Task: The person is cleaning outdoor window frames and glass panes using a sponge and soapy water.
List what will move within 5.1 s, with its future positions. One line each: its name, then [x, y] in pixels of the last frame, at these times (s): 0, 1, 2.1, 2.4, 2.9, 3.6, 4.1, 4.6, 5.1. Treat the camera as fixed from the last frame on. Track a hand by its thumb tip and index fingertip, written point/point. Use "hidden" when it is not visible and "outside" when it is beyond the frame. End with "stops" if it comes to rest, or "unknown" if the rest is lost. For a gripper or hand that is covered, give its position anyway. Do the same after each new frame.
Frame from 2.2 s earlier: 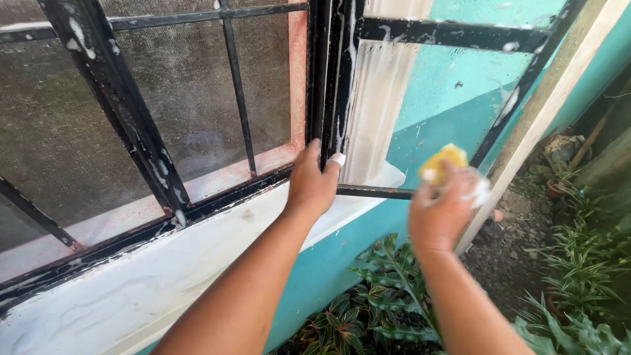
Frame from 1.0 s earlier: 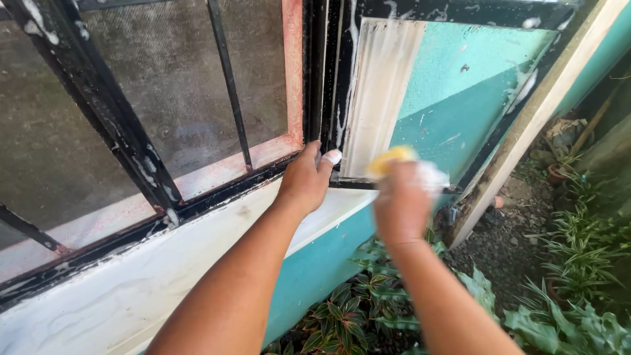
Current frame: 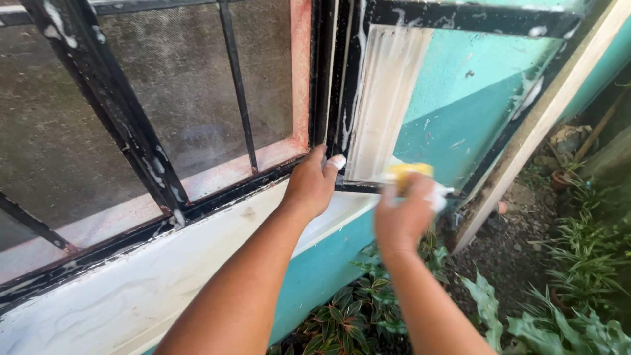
yellow sponge: [409, 177] [482, 126] [431, 75] [479, 65] [516, 70] [488, 130] [522, 122] [606, 39] [504, 176]
black-framed hinged glass window sash: [444, 84] [444, 84] [444, 84] [444, 84] [444, 84] [483, 57] [508, 46] [514, 44] [518, 54]
left hand: [337, 158]/[322, 146] [339, 99]/[314, 96] [343, 81]/[311, 56] [345, 52]/[319, 37] [355, 61]/[330, 43] [440, 147]/[469, 83] [477, 125]/[525, 48] [481, 133]/[534, 49] [493, 130]/[545, 41]
right hand: [388, 184]/[406, 177] [463, 134]/[484, 119] [428, 102]/[431, 83] [452, 85]/[465, 63] [495, 99]/[506, 77] [482, 146]/[485, 130] [509, 140]/[514, 124] [584, 59]/outside [487, 180]/[515, 169]

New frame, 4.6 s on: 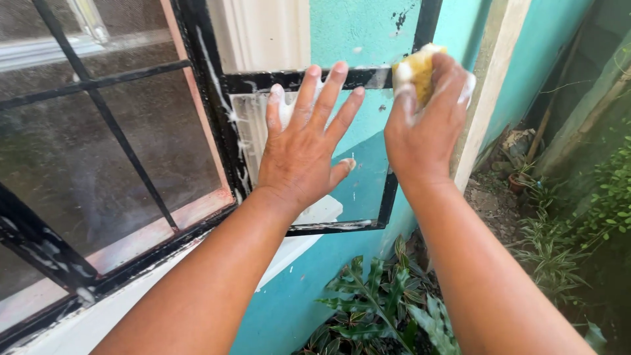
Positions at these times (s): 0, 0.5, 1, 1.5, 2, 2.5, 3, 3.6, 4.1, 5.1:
yellow sponge: [420, 76] [393, 198] [408, 127] [389, 204] [396, 165] [410, 117] [396, 164] [413, 90] [414, 124] [345, 73]
black-framed hinged glass window sash: [315, 99] [323, 105] [316, 101] [316, 101] [316, 101] [316, 101] [316, 101] [316, 101] [316, 101] [314, 10]
left hand: [348, 167]/[360, 92] [359, 163]/[363, 85] [358, 162]/[360, 83] [358, 164]/[361, 86] [353, 166]/[358, 87] [354, 165]/[360, 86] [353, 164]/[359, 86] [350, 165]/[361, 84] [350, 159]/[362, 84] [275, 146]/[289, 89]
right hand: [411, 93]/[435, 66] [379, 204]/[401, 191] [400, 135]/[421, 113] [380, 205]/[399, 190] [385, 174]/[409, 156] [404, 122]/[424, 101] [387, 170]/[410, 152] [403, 103]/[430, 78] [407, 134]/[429, 111] [345, 114]/[343, 68]

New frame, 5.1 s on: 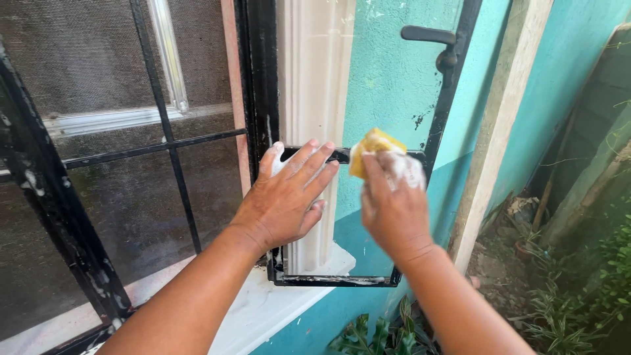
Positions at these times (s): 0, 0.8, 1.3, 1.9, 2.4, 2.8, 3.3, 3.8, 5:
yellow sponge: [376, 154] [386, 94] [301, 118] [305, 87] [325, 72] [339, 87] [436, 98] [323, 84] [408, 123]
black-framed hinged glass window sash: [357, 113] [350, 104] [334, 94] [345, 97] [355, 92] [355, 92] [361, 95] [360, 92] [355, 86]
left hand: [319, 204]/[334, 163] [273, 118]/[241, 103] [265, 109]/[243, 107] [264, 120]/[251, 119] [289, 125]/[298, 85] [328, 111]/[330, 98] [433, 127]/[438, 118] [328, 111]/[330, 97] [401, 146]/[402, 143]
right hand: [374, 182]/[376, 151] [342, 142]/[379, 94] [272, 182]/[291, 129] [287, 145]/[307, 89] [325, 103]/[326, 89] [440, 93]/[475, 82] [453, 109]/[438, 99] [453, 105]/[438, 118] [442, 111]/[439, 113]

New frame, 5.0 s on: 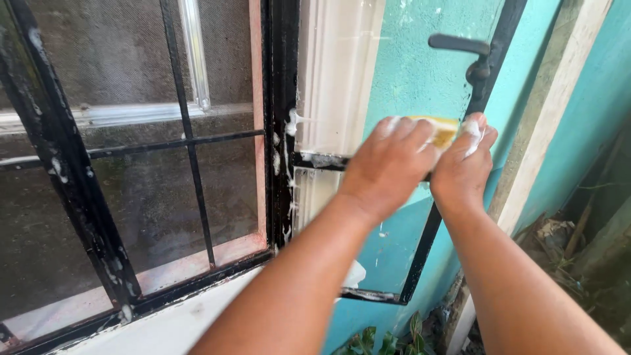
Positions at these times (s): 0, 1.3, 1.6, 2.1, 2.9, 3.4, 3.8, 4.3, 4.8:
yellow sponge: [434, 133] [298, 28] [357, 47] outside [367, 86] [390, 81] [349, 20] [319, 23] [387, 127]
black-framed hinged glass window sash: [380, 89] [353, 46] [335, 49] [363, 52] [339, 32] [339, 32] [275, 39] [282, 39] [288, 52]
left hand: [423, 158]/[425, 154] [297, 63]/[299, 42] [357, 73]/[357, 69] [302, 16]/outside [359, 120]/[360, 99] [321, 82]/[332, 53] [297, 54]/[304, 38] [291, 61]/[300, 34] [347, 77]/[349, 39]
right hand: [474, 122]/[470, 125] [444, 110]/[431, 121] [456, 84]/[424, 87] [482, 93]/[450, 95] [382, 130]/[384, 122] [387, 91]/[391, 91] [350, 54]/[360, 42] [317, 67]/[319, 34] [385, 151]/[393, 126]

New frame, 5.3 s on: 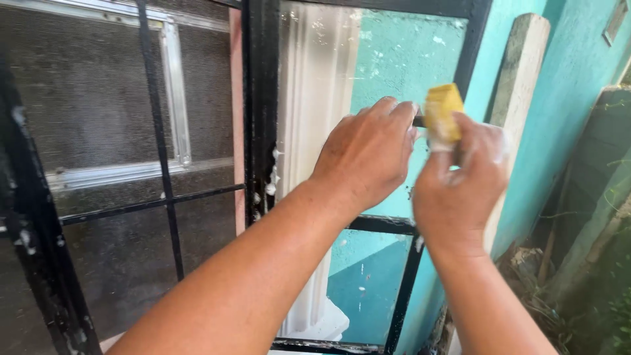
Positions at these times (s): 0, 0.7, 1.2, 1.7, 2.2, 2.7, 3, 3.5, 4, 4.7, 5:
yellow sponge: [445, 115] [331, 85] [252, 168] [236, 109] [221, 111] [282, 32] [275, 43] [294, 66] [299, 42] [306, 22] outside
black-framed hinged glass window sash: [360, 120] [370, 130] [350, 125] [329, 117] [296, 100] [319, 117] [329, 115] stops
left hand: [408, 134]/[406, 117] [246, 129]/[245, 116] [226, 122]/[236, 119] [206, 114]/[243, 128] [172, 98]/[217, 112] [209, 74]/[232, 77] [242, 33]/[266, 37] [250, 38]/[258, 37] [255, 29]/[253, 33] [253, 20]/[269, 22] [264, 6]/[267, 13]
right hand: [440, 140]/[446, 120] [292, 145]/[328, 91] [233, 222]/[249, 167] [216, 177]/[244, 116] [207, 165]/[237, 107] [246, 90]/[283, 34] [263, 98]/[293, 39] [277, 114]/[307, 60] [267, 91]/[307, 48] [282, 75]/[319, 26] [333, 15]/outside

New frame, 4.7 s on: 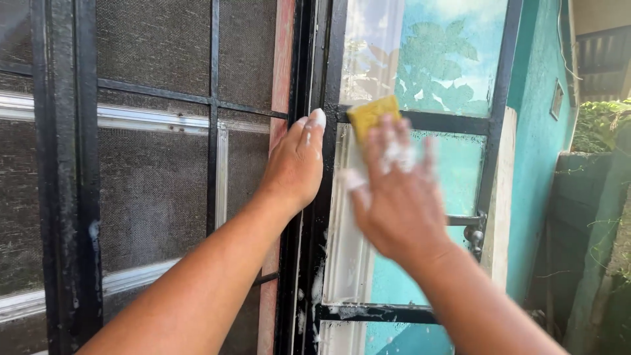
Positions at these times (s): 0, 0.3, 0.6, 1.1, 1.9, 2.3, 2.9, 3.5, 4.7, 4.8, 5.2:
yellow sponge: [376, 121] [448, 101] [383, 79] [363, 69] [356, 79] [484, 66] [459, 50] [452, 35] [431, 30] [459, 23] outside
left hand: [314, 118]/[316, 117] [322, 105]/[311, 108] [327, 96]/[305, 98] [320, 94]/[308, 93] [323, 94]/[308, 88] [326, 93]/[313, 88] [325, 70]/[321, 79] [317, 65]/[318, 71] [323, 62]/[305, 45] [320, 50]/[312, 42] [316, 29]/[321, 40]
right hand: [349, 172]/[383, 124] [398, 115]/[452, 93] [353, 117]/[395, 74] [336, 105]/[374, 67] [334, 118]/[372, 77] [435, 84]/[492, 60] [402, 71]/[458, 44] [405, 59]/[447, 32] [432, 67]/[414, 51] [450, 58]/[444, 40] [370, 52]/[387, 2]

